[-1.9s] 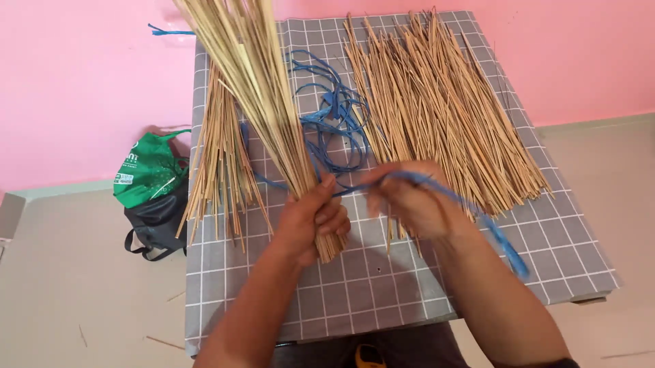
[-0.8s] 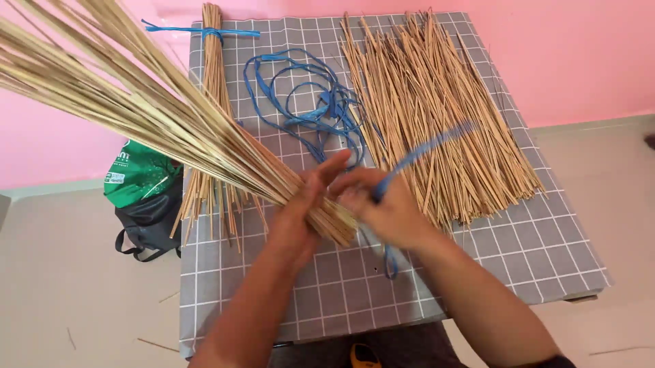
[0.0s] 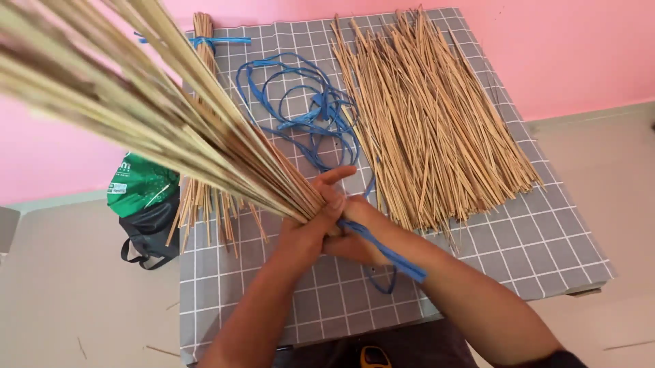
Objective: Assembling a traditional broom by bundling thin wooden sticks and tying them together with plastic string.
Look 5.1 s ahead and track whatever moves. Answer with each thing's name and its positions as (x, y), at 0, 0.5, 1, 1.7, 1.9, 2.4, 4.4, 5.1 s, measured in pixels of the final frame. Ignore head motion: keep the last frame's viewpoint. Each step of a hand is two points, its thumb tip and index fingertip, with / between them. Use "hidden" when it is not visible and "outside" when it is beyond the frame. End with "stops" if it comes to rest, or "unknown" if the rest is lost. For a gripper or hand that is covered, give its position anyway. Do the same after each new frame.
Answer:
bundle of thin wooden sticks: (189, 123) (274, 72) (180, 110) (172, 180) (199, 191) (220, 213) (171, 205) (178, 227)
blue plastic string: (368, 237) (360, 205) (345, 206) (391, 210) (390, 206) (361, 199) (323, 173) (319, 183)
left hand: (336, 199)/(345, 184) (306, 200)/(265, 158) (330, 168)/(339, 157) (302, 159)/(281, 171) (316, 173)/(303, 183) (318, 191)/(330, 164) (286, 158)/(283, 161) (280, 179)/(281, 184)
right hand: (310, 243)/(314, 231) (347, 204)/(347, 187) (340, 219)/(348, 197) (377, 150)/(363, 144) (362, 169)/(365, 137) (347, 192)/(354, 212) (348, 220)/(340, 231) (336, 233)/(339, 248)

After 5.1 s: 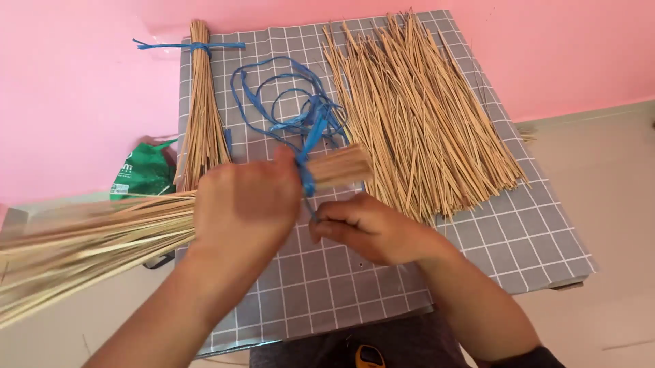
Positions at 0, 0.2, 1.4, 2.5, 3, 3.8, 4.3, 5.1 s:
bundle of thin wooden sticks: (169, 220) (163, 207) (174, 238) (163, 246) (187, 253) (272, 280) (294, 281) (292, 286)
blue plastic string: (307, 179) (311, 212) (324, 194) (296, 188) (352, 248) (323, 175) (323, 187) (320, 180)
left hand: (270, 175)/(272, 180) (271, 198)/(279, 209) (290, 190)/(288, 177) (271, 183)/(265, 184) (324, 243)/(319, 244) (321, 166)/(323, 181) (319, 175)/(324, 184) (315, 185)/(315, 162)
right hand: (322, 228)/(325, 242) (363, 207)/(354, 211) (345, 234)/(344, 243) (335, 229)/(334, 240) (358, 236)/(358, 233) (338, 194)/(344, 201) (334, 171)/(330, 190) (331, 180)/(328, 168)

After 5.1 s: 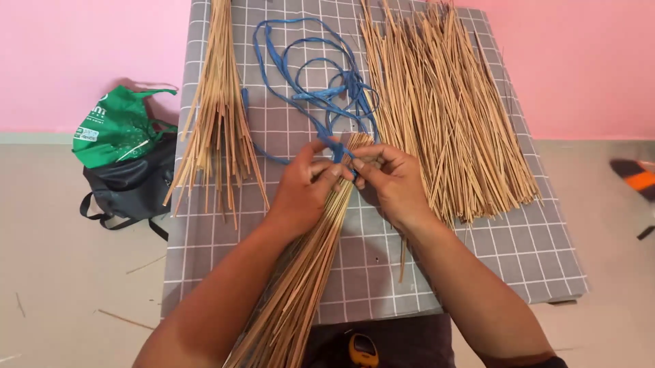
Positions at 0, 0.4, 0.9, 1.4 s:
bundle of thin wooden sticks: (302, 271) (306, 274) (312, 279) (326, 281)
blue plastic string: (343, 164) (345, 165) (355, 167) (360, 176)
left hand: (339, 168)/(339, 144) (346, 169)/(351, 169) (350, 170)/(354, 156) (350, 187)/(367, 167)

